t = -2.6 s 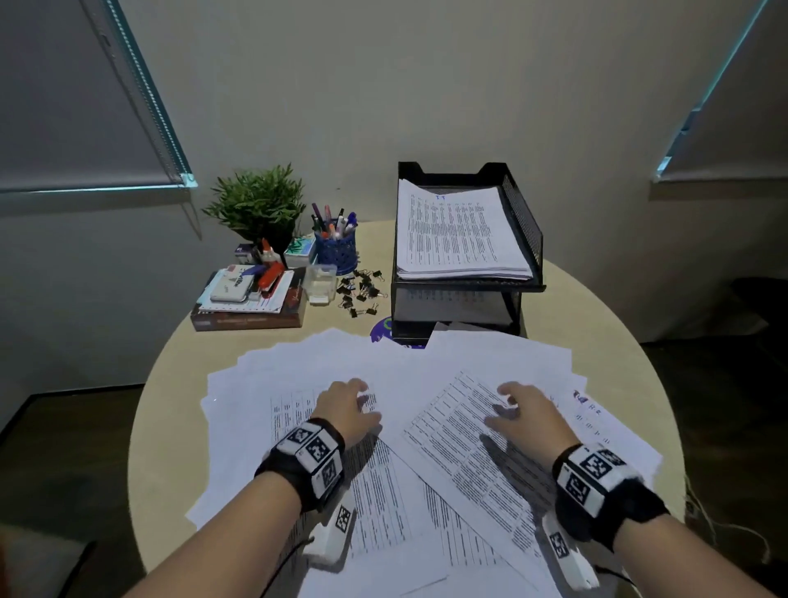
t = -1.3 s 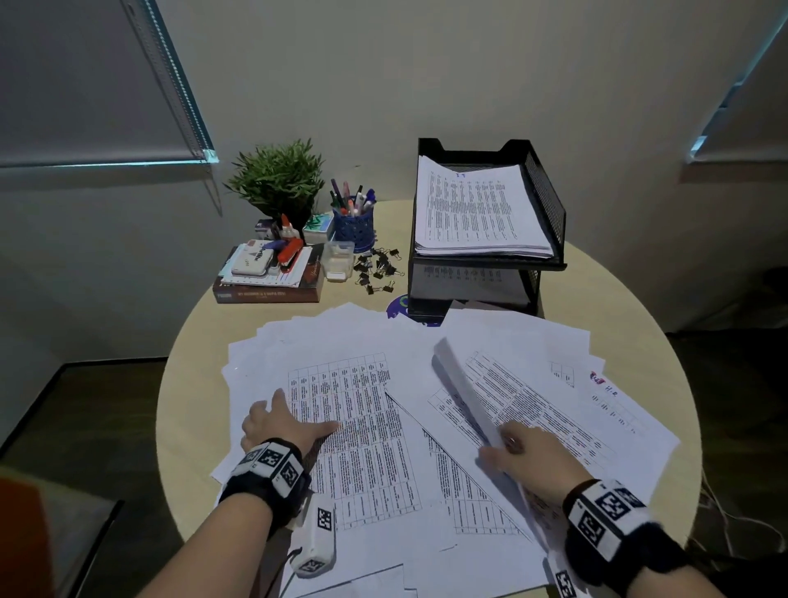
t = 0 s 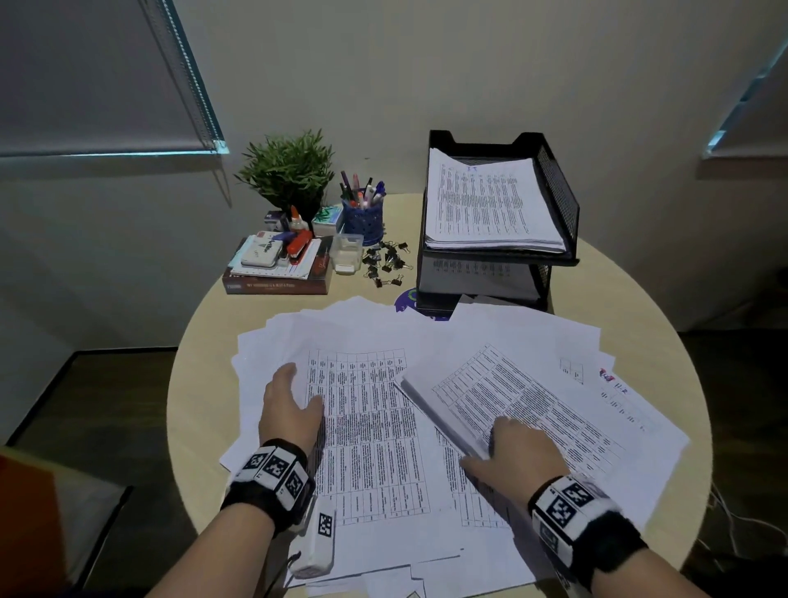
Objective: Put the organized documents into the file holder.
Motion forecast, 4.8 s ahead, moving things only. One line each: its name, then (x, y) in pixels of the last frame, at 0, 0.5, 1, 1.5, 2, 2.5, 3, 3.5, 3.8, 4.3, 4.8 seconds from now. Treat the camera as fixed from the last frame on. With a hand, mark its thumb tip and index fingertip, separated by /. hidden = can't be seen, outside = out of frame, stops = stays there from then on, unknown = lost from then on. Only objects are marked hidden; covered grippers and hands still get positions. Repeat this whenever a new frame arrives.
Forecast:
stack of printed papers: (517, 419) (487, 410) (522, 422) (525, 422) (494, 407) (426, 455) (447, 455) (460, 453) (456, 444) (440, 452) (431, 450)
left hand: (315, 394)/(291, 362) (315, 408)/(313, 400) (315, 408)/(314, 399) (316, 407)/(313, 401) (311, 410)/(318, 400) (332, 411)/(340, 402) (339, 411)/(349, 403) (352, 404)/(360, 399) (368, 399)/(360, 390) (393, 415)/(387, 408) (387, 412)/(379, 401)
right hand: (460, 452)/(492, 438) (500, 427)/(505, 446) (460, 439)/(478, 426) (453, 442)/(475, 414) (498, 405)/(501, 425) (445, 389)/(466, 425) (529, 413)/(566, 396) (535, 416)/(574, 392) (549, 412)/(569, 410) (521, 417)/(527, 429) (492, 426)/(497, 428)

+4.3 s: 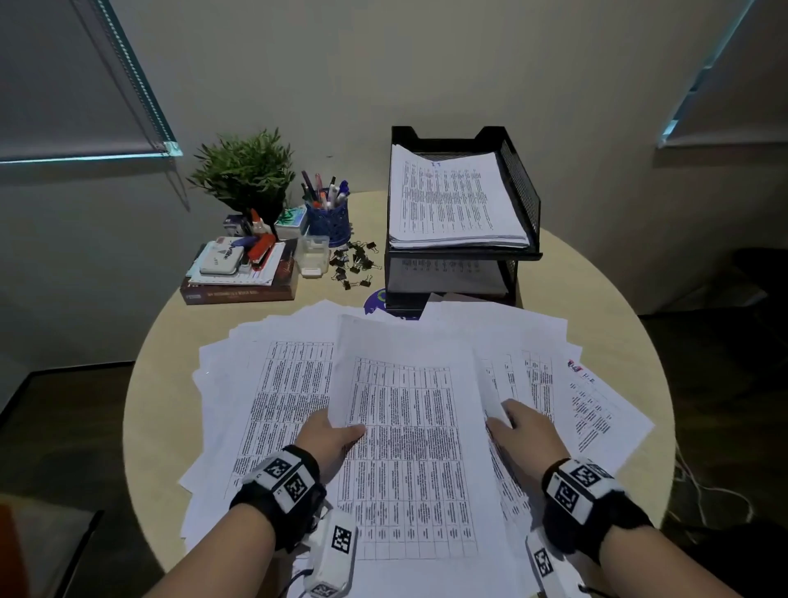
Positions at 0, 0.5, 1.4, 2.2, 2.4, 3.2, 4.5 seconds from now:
stack of printed papers: (412, 456) (403, 455) (408, 440) (386, 448) (370, 440) (337, 428) (421, 426)
left hand: (364, 422)/(357, 415) (357, 420)/(350, 408) (275, 396)/(266, 386) (344, 431)/(344, 422) (321, 429)/(318, 421) (286, 409)/(285, 404) (361, 422)/(354, 411)
right hand: (492, 415)/(499, 426) (464, 426)/(470, 427) (498, 432)/(493, 414) (468, 399)/(472, 405) (488, 421)/(521, 397) (568, 370)/(564, 370) (479, 413)/(499, 406)

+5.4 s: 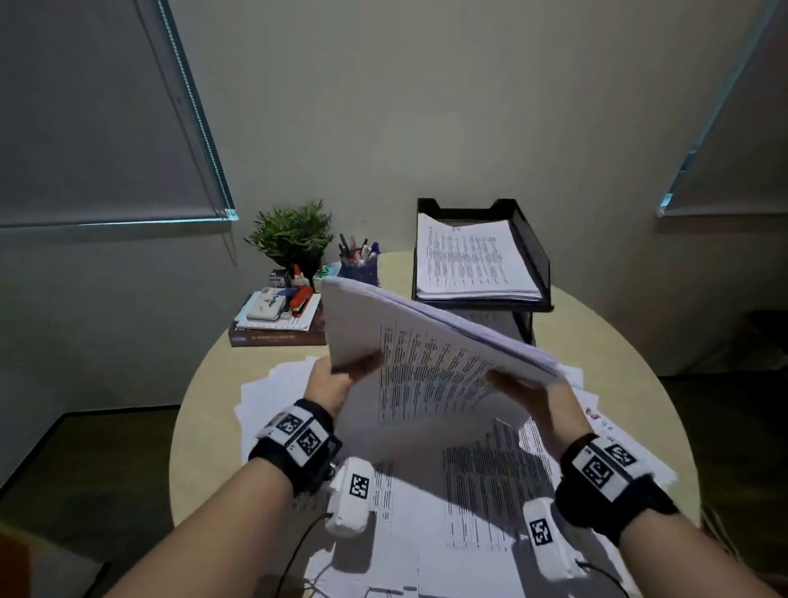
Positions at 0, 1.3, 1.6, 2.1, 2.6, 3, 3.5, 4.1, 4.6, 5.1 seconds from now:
stack of printed papers: (431, 370) (441, 362) (429, 431) (427, 455) (410, 469) (399, 462) (446, 454) (461, 325) (453, 341) (450, 356)
left hand: (390, 361)/(382, 348) (392, 366)/(391, 365) (385, 399)/(375, 404) (383, 413)/(355, 427) (364, 434)/(358, 445) (370, 423)/(361, 430) (376, 391)/(374, 421) (413, 344)/(400, 314) (406, 328)/(400, 317) (415, 392)/(396, 379)
right hand: (484, 371)/(487, 349) (502, 343)/(496, 356) (510, 380)/(497, 389) (523, 361)/(519, 376) (615, 305)/(606, 318) (570, 356)/(555, 365) (491, 442)/(489, 431) (498, 350)/(509, 322) (492, 356)/(499, 333) (470, 399)/(483, 406)

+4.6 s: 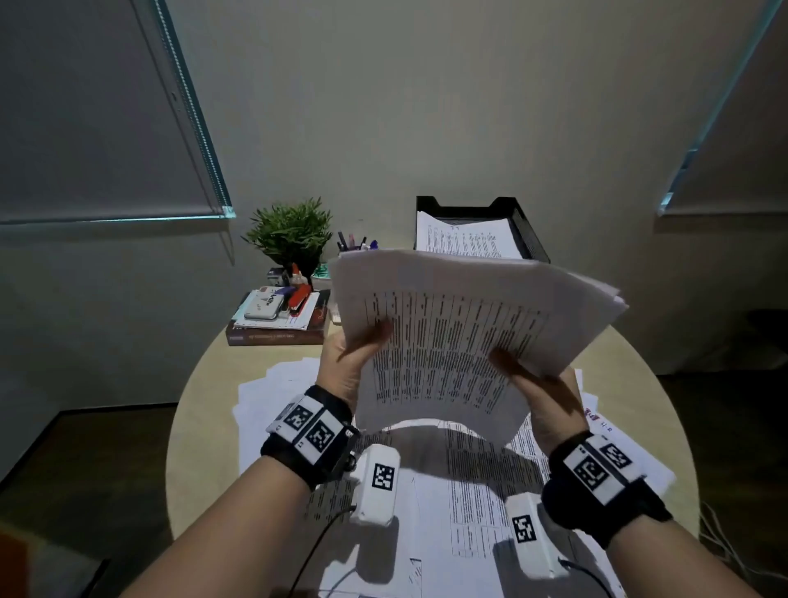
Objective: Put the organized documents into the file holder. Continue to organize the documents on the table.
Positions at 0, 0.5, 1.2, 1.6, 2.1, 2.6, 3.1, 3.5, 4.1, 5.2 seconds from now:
stack of printed papers: (453, 343) (450, 357) (468, 446) (469, 383) (472, 331) (469, 330) (464, 326) stops
stack of printed papers: hidden hidden hidden hidden hidden hidden (347, 436) (347, 459) (379, 473) (424, 487)
left hand: (406, 331)/(399, 318) (414, 394)/(395, 381) (423, 507)/(417, 489) (410, 434)/(424, 419) (431, 340)/(429, 335) (414, 337)/(419, 330) (401, 416)/(394, 409) (331, 439)/(294, 422) (302, 469)/(314, 459) (338, 449)/(341, 452)
right hand: (493, 359)/(500, 335) (470, 401)/(483, 407) (496, 496)/(503, 489) (503, 417)/(497, 403) (514, 347)/(513, 343) (509, 342)/(512, 344) (510, 444)/(515, 436) (461, 478)/(465, 468) (428, 487)/(429, 483) (487, 479)/(497, 492)

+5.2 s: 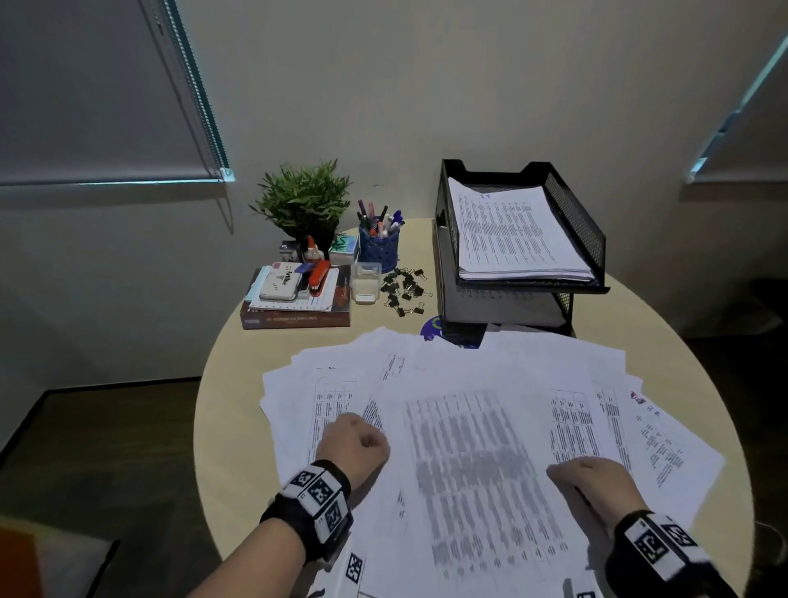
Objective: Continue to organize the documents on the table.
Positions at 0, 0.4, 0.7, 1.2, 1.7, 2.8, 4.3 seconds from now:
stack of printed papers: (478, 481) (471, 484) (486, 460) (439, 456) (406, 424) (418, 461) (519, 336)
left hand: (385, 445)/(389, 449) (367, 435)/(363, 425) (352, 434)/(348, 430) (415, 453)/(365, 440) (379, 429)/(367, 425) (400, 441)/(355, 434) (462, 320)/(451, 296)
right hand: (545, 472)/(555, 484) (539, 481)/(571, 476) (569, 459)/(566, 451) (508, 485)/(497, 462) (557, 464)/(623, 453) (616, 422)/(605, 416) (568, 338)/(577, 313)

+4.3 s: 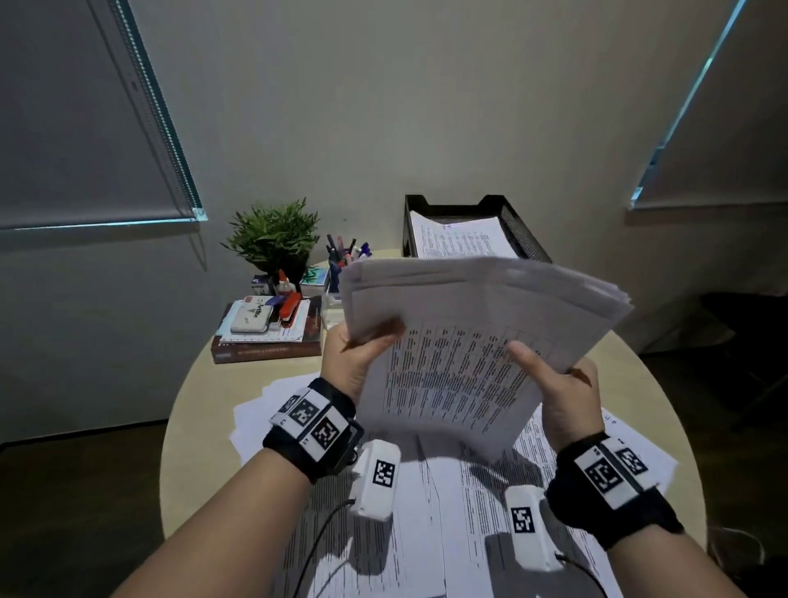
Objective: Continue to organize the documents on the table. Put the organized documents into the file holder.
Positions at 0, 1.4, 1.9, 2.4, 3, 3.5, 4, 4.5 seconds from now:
stack of printed papers: (462, 351) (445, 356) (474, 444) (477, 380) (475, 332) (474, 330) stops
left hand: (408, 339)/(403, 318) (410, 414)/(394, 409) (438, 476)/(424, 461) (425, 437)/(431, 425) (428, 333)/(431, 329) (426, 344)/(430, 345) (383, 433)/(375, 428) (311, 491)/(263, 459)
right hand: (508, 351)/(517, 329) (472, 419)/(481, 435) (505, 495)/(511, 484) (511, 403)/(508, 389) (512, 339)/(512, 329) (507, 342)/(511, 343) (545, 460)/(565, 440) (535, 488)/(581, 458)

